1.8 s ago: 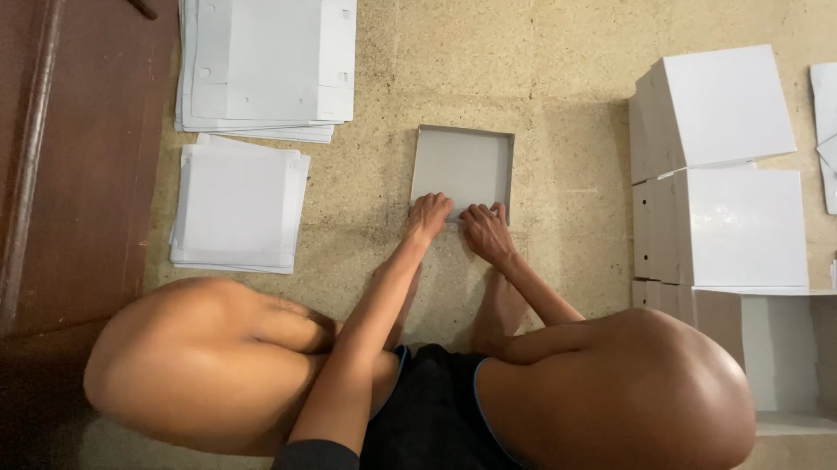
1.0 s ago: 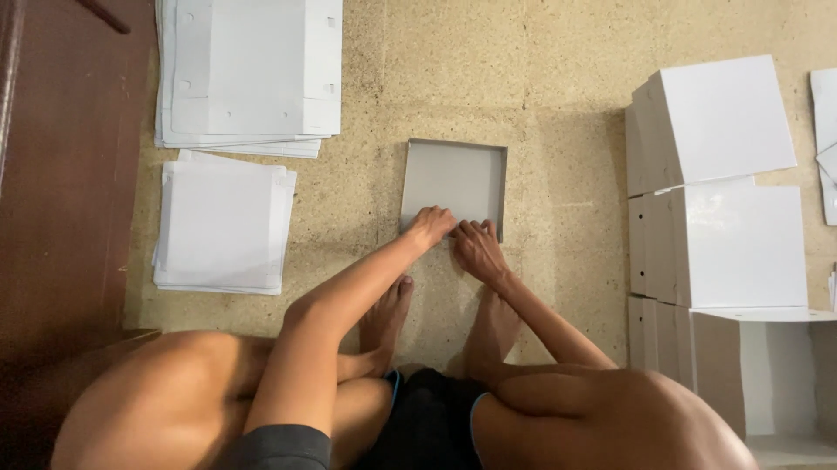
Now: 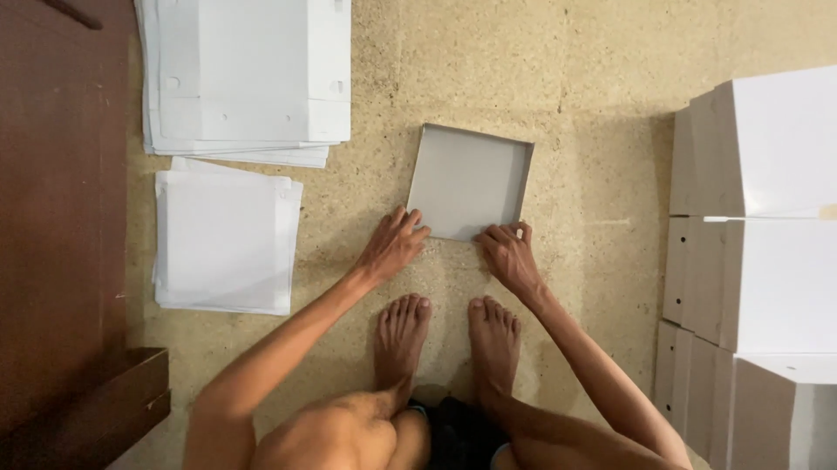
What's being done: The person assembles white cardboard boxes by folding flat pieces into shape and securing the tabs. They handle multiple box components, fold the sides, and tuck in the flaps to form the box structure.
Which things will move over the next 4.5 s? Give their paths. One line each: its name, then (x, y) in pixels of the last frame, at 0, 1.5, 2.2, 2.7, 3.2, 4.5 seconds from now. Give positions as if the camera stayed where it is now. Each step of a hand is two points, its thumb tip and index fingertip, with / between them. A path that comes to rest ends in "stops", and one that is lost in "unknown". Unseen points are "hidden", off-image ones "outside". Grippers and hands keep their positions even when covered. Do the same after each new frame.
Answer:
left hand: (421, 245)/(424, 236) (412, 229)/(406, 225) (405, 241)/(403, 228) (397, 241)/(395, 228) (400, 239)/(393, 229) (405, 241)/(401, 234)
right hand: (486, 245)/(479, 243) (458, 245)/(459, 228) (414, 246)/(414, 238) (410, 249)/(406, 244) stops

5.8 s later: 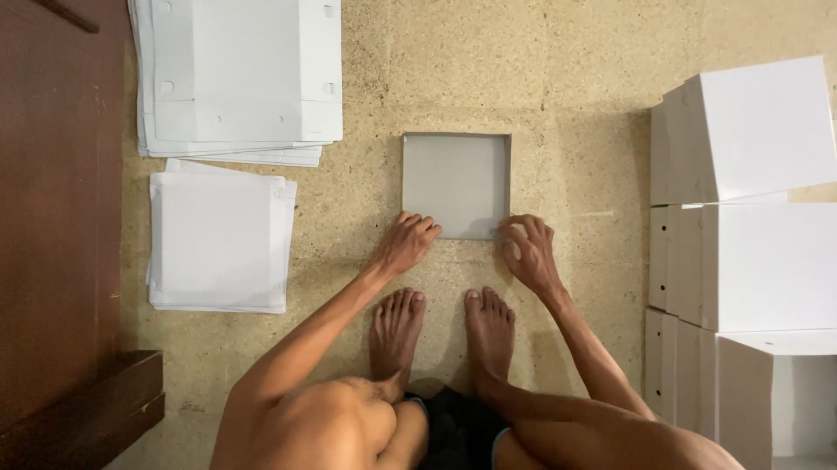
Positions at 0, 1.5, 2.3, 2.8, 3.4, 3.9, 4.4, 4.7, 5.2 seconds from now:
shallow white cardboard box lid: (456, 185) (441, 181) (433, 169) (432, 169) (435, 175) (426, 188) (450, 184) (455, 184) (459, 181)
left hand: (428, 237)/(432, 237) (491, 235)/(489, 231) (492, 226)/(488, 222) (493, 225)/(490, 219) (493, 235)/(491, 227) (461, 256)/(459, 253) (431, 254)/(429, 250) (428, 248)/(421, 249) (423, 240)/(413, 241)
right hand: (508, 243)/(501, 235) (502, 229)/(492, 230) (493, 214)/(491, 216) (491, 215)/(490, 217) (493, 225)/(489, 228) (482, 255)/(475, 246) (504, 232)/(503, 225) (506, 230)/(503, 230) (504, 233)/(500, 232)

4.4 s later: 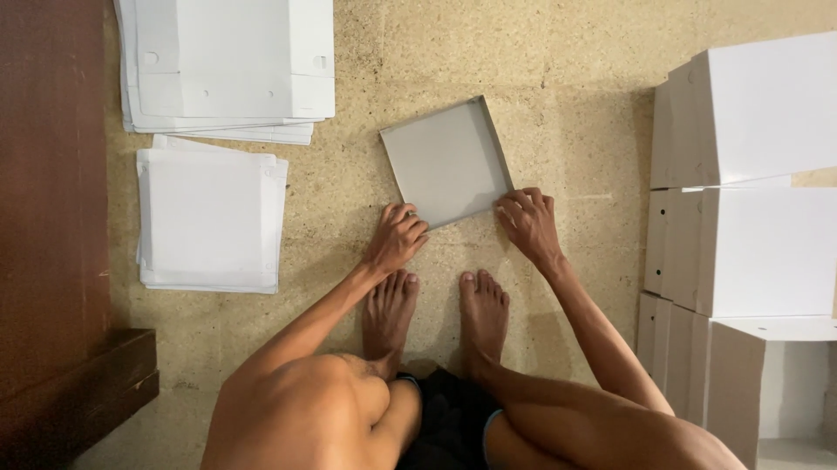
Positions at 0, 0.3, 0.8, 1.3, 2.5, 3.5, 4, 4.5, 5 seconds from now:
shallow white cardboard box lid: (447, 163) (452, 163) (457, 160) (446, 148) (448, 78) (440, 81) stops
deep cardboard box base: (785, 398) (785, 398) (785, 398) (785, 398) (785, 398) (801, 393) outside (716, 212) (455, 199)
left hand: (426, 234)/(424, 230) (423, 228)/(416, 228) (418, 220)/(408, 221) (397, 180)/(388, 149) (487, 96)/(490, 50) (790, 349)/(797, 331) outside (681, 209)/(729, 151) (409, 232)/(389, 190)
right hand: (501, 212)/(499, 205) (503, 211)/(500, 211) (501, 214)/(497, 213) (503, 191)/(505, 180) (555, 188)/(549, 181) outside outside (762, 310)/(758, 329) (517, 219)/(529, 229)

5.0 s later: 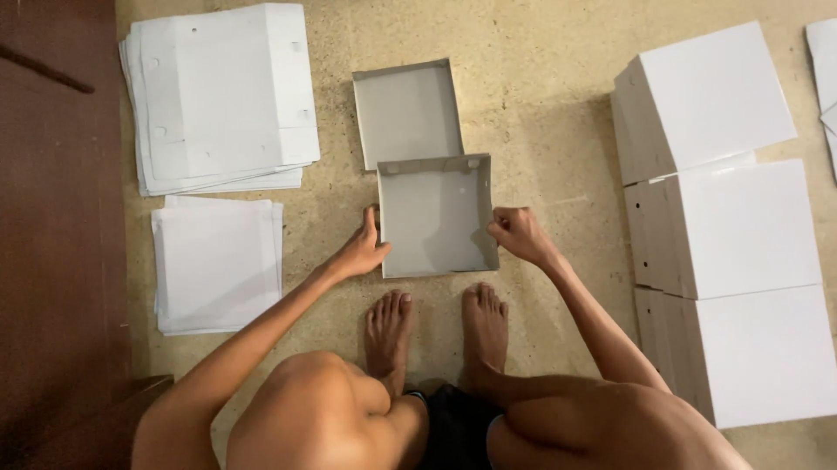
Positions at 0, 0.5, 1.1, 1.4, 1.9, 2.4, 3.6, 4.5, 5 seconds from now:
shallow white cardboard box lid: (407, 116) (407, 116) (411, 114) (413, 109) (423, 107) (434, 188) (425, 195) (428, 205) (429, 215)
left hand: (390, 248)/(369, 212) (389, 214)/(361, 187) (376, 127)/(357, 110) (366, 130)/(363, 106) (343, 120)/(347, 107) (377, 205)/(376, 197) (379, 224)/(367, 202) (386, 233)/(372, 211) (386, 248)/(366, 231)
right hand: (492, 226)/(505, 234) (477, 212)/(493, 219) (458, 127)/(461, 114) (461, 128)/(461, 111) (478, 118)/(479, 99) (499, 191)/(493, 181) (484, 205)/(486, 186) (485, 215)/(488, 197) (486, 234)/(495, 217)

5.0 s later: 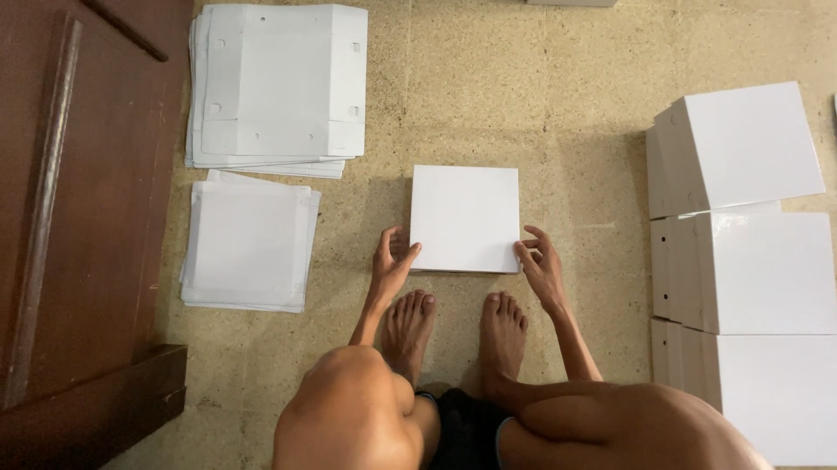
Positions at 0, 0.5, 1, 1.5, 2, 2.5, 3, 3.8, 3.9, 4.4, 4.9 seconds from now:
shallow white cardboard box lid: (464, 218) (467, 218) (465, 217) (464, 220) (463, 219) (466, 219) (466, 217) (464, 217) (468, 213) (470, 220) (484, 224)
left hand: (419, 245)/(400, 228) (421, 260)/(412, 253) (420, 258)/(411, 255) (417, 262)/(408, 260) (416, 263)/(405, 255) (417, 265)/(409, 250) (429, 261)/(407, 233) (427, 230)/(398, 182) (424, 213)/(411, 173) (422, 223)/(421, 200) (439, 211)/(438, 202)
right hand: (519, 243)/(526, 228) (514, 255)/(516, 259) (510, 256)/(513, 260) (509, 258)/(515, 262) (506, 259)/(513, 261) (510, 264)/(514, 264) (513, 260)/(515, 261) (523, 244)/(523, 242) (531, 234)/(533, 231) (510, 223)/(518, 206) (519, 228)/(528, 221)

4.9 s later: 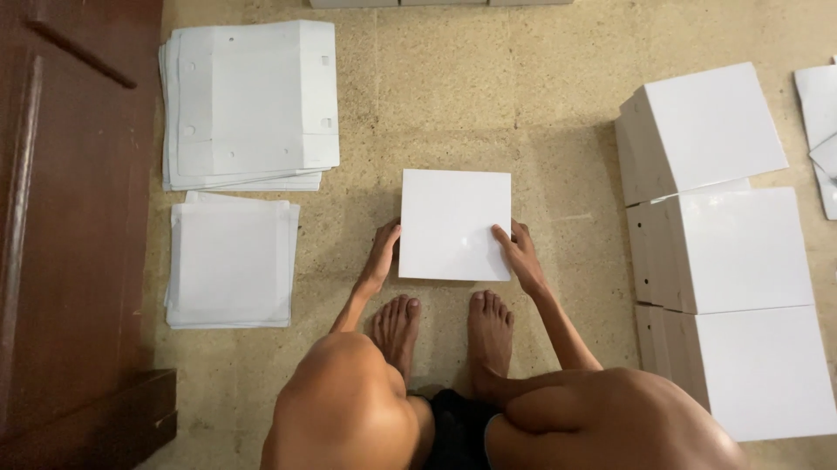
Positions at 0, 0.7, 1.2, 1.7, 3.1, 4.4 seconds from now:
shallow white cardboard box lid: (455, 225) (787, 214) outside outside (737, 345) hidden
deep cardboard box base: (455, 231) hidden hidden (795, 396) hidden hidden
flat white die-cut cardboard sheet: (256, 98) (256, 98) (256, 98) (256, 98) (256, 98) (275, 104)
left hand: (411, 215)/(412, 206) (657, 153)/(633, 142) outside/(831, 249) (823, 328)/(791, 328) (352, 141)/(349, 129) (218, 146)/(177, 148)
right hand: (493, 226)/(504, 219) (799, 268)/(774, 237) outside outside (508, 180)/(500, 178) (322, 131)/(338, 119)

